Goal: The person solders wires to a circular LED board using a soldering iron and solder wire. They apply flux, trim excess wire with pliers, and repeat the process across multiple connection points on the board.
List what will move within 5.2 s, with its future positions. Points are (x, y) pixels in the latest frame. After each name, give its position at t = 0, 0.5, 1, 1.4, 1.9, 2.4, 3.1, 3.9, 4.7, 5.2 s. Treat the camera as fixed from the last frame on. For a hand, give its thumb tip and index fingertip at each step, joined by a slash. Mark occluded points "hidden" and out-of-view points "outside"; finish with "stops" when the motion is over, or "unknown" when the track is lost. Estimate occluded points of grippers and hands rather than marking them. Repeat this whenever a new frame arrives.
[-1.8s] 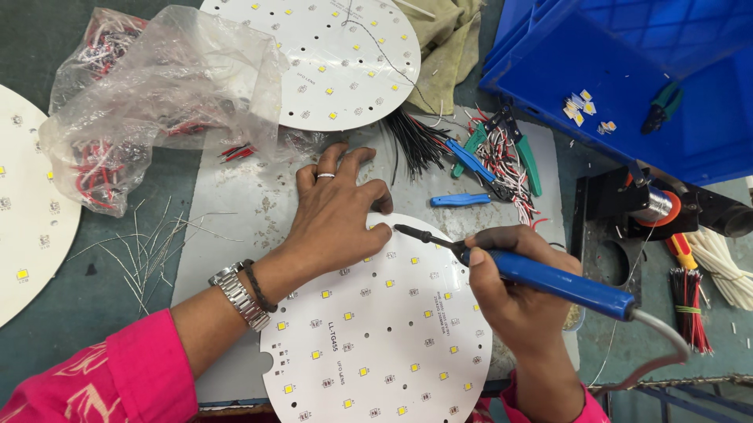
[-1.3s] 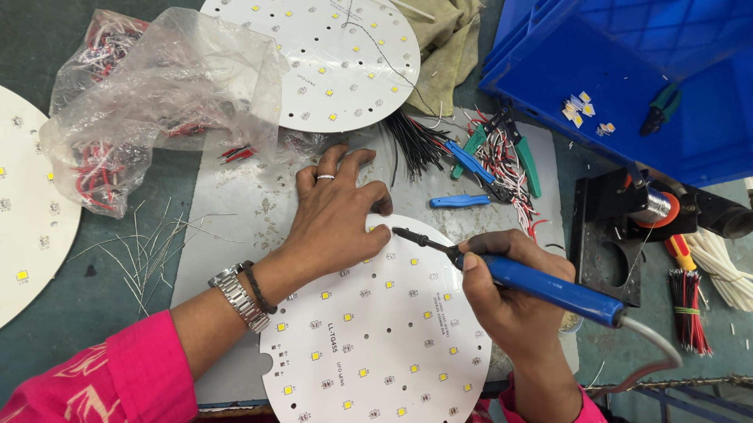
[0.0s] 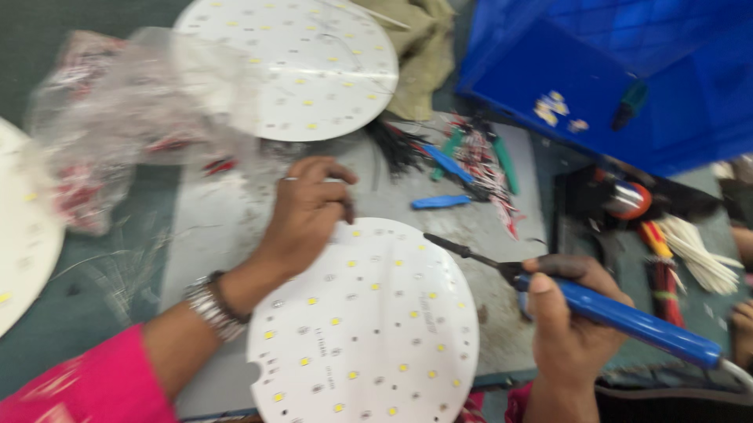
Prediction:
blue soldering iron: (576, 298) outside (719, 415) outside (665, 413) (631, 333) (496, 255) (492, 255) (501, 251) (493, 249)
left hand: (335, 211)/(344, 220) (300, 209)/(305, 209) (286, 201)/(285, 216) (293, 201)/(294, 220) (303, 209)/(307, 221) (356, 236)/(364, 200) (366, 238)/(370, 199) stops
right hand: (541, 274)/(542, 263) (730, 396)/(720, 390) (675, 386)/(671, 383) (633, 403)/(629, 398) (629, 391)/(628, 388) (605, 313)/(602, 309) (467, 246)/(471, 241) (464, 244)/(469, 239) (469, 238)/(471, 232) (462, 238)/(464, 234)

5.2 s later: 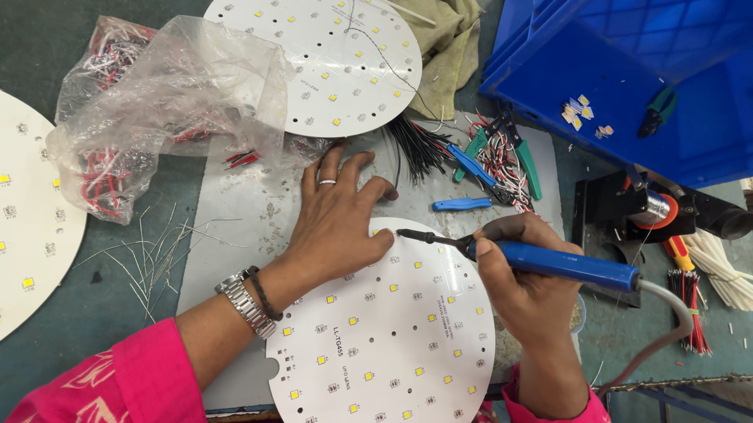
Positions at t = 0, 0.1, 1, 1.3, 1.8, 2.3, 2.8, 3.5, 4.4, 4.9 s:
blue soldering iron: (526, 257) (526, 258) (526, 259) (538, 260) (746, 319) outside outside stops
blue-handled wire cutters: (478, 186) (478, 186) (478, 186) (478, 186) (478, 186) (478, 186) (471, 188) (554, 211) (439, 220) (438, 224)
left hand: (382, 237)/(386, 198) (383, 236)/(387, 197) (382, 236)/(387, 198) (382, 236)/(386, 197) (374, 233)/(380, 193) (343, 208)/(354, 210) (376, 214)/(359, 216) (378, 251)/(386, 234) stops
right hand: (483, 242)/(485, 238) (484, 242)/(485, 238) (482, 243)/(484, 238) (493, 241)/(497, 238) (720, 288)/(723, 289) outside (442, 221)/(456, 156) (639, 233)/(610, 148) (523, 218)/(476, 170) (516, 217)/(473, 182)

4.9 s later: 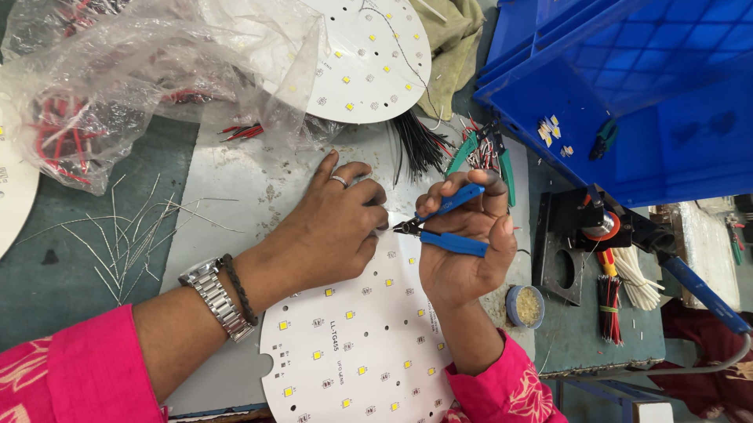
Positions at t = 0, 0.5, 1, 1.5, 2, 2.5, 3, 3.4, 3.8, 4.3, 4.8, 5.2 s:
blue-handled wire cutters: (440, 223) (441, 223) (438, 222) (493, 206) (493, 231) stops
left hand: (369, 239)/(376, 227) (378, 234)/(378, 229) (377, 233)/(377, 225) (364, 234)/(359, 232) (349, 216)/(362, 208) (348, 220)/(362, 219) (353, 243)/(367, 231) (363, 256)/(370, 218) (361, 249)/(367, 210) (351, 244)/(359, 204) stops
right hand: (513, 223)/(473, 186) (508, 220)/(470, 193) (495, 220)/(467, 179) (448, 202)/(490, 163) (409, 230)/(412, 221) (385, 246)/(383, 238) (404, 266)/(387, 249) (402, 274)/(384, 253) (395, 280)/(379, 254) (382, 278)/(373, 251) (382, 276)/(372, 250) (437, 271)/(440, 248)

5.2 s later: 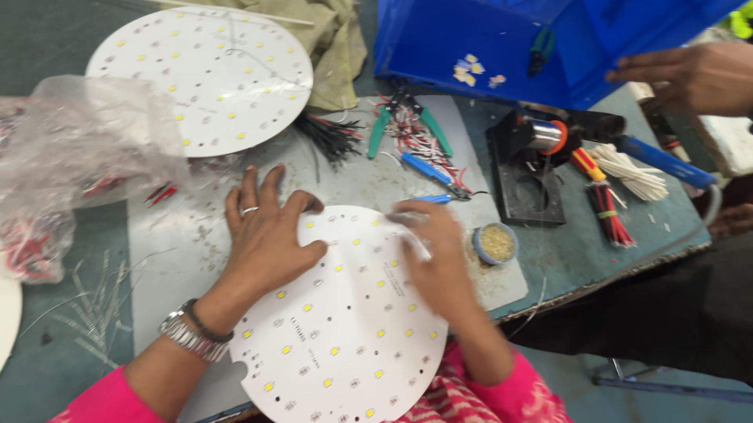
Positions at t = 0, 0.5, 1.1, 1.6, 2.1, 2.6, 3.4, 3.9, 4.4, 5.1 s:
blue soldering iron: (641, 150) (641, 150) (638, 150) (694, 191) (709, 321) (619, 303) (599, 287) (614, 272) (584, 259) (594, 254)
left hand: (321, 250)/(317, 211) (322, 249)/(318, 211) (307, 245)/(312, 229) (299, 273)/(305, 250) (288, 279)/(290, 243) (296, 280)/(297, 243) (305, 281)/(306, 244) (313, 260)/(316, 233) (319, 286)/(326, 257) (297, 277)/(303, 257)
right hand: (402, 242)/(393, 220) (647, 212)/(665, 199) (643, 158)/(667, 150) (726, 198)/(693, 199) (701, 317)/(681, 311) (584, 283)/(583, 293) (571, 266)/(573, 279) (586, 254)/(591, 264) (560, 246)/(565, 255) (590, 236)/(597, 243)

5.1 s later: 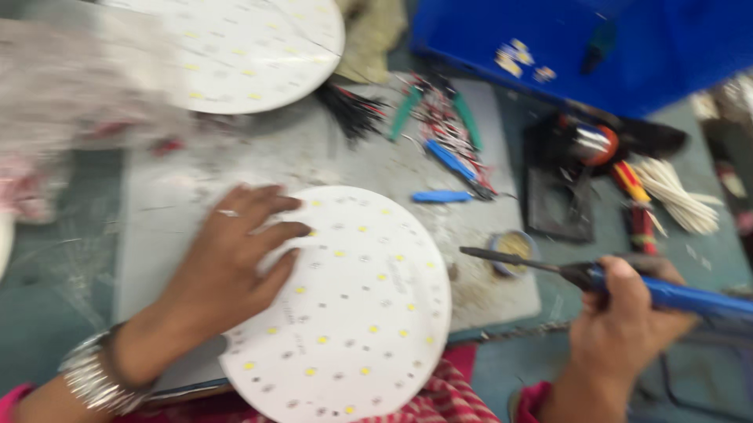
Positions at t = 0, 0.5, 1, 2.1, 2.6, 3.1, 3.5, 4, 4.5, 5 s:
blue soldering iron: (629, 286) (488, 230) (493, 232) (487, 212) (388, 217) (379, 220) (374, 223) (375, 222) (504, 230) (469, 247)
left hand: (296, 255)/(306, 235) (334, 228)/(330, 185) stops
right hand: (622, 261)/(628, 270) (442, 215)/(453, 218) (448, 217)/(459, 220) (466, 203)/(470, 187) (382, 243)/(376, 217) (379, 252)/(361, 219) (379, 255)/(359, 223) (381, 255)/(362, 220) (496, 247)/(506, 207) (428, 234)/(425, 223)

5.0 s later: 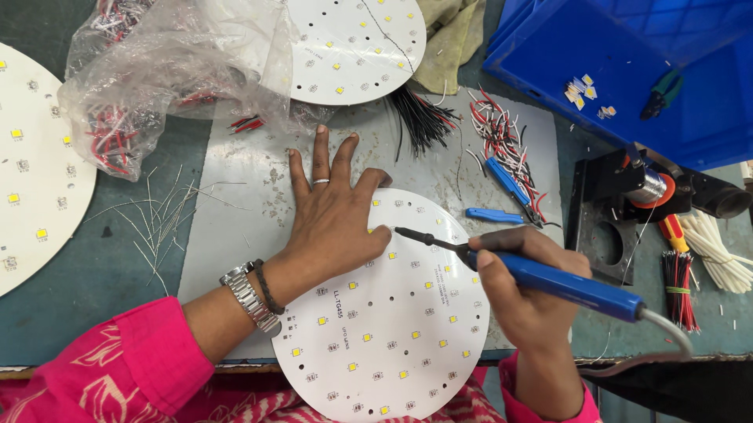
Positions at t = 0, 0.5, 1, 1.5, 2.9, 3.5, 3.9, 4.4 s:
blue soldering iron: (524, 271) (506, 270) (525, 263) (523, 264) (509, 265) (528, 260) (511, 263) (540, 261)
right hand: (483, 251)/(480, 240) (460, 252)/(459, 244) (477, 246)/(474, 235) (478, 246)/(473, 236) (459, 249)/(459, 240) (482, 242)/(477, 232) (463, 247)/(460, 240) (497, 244)/(489, 231)

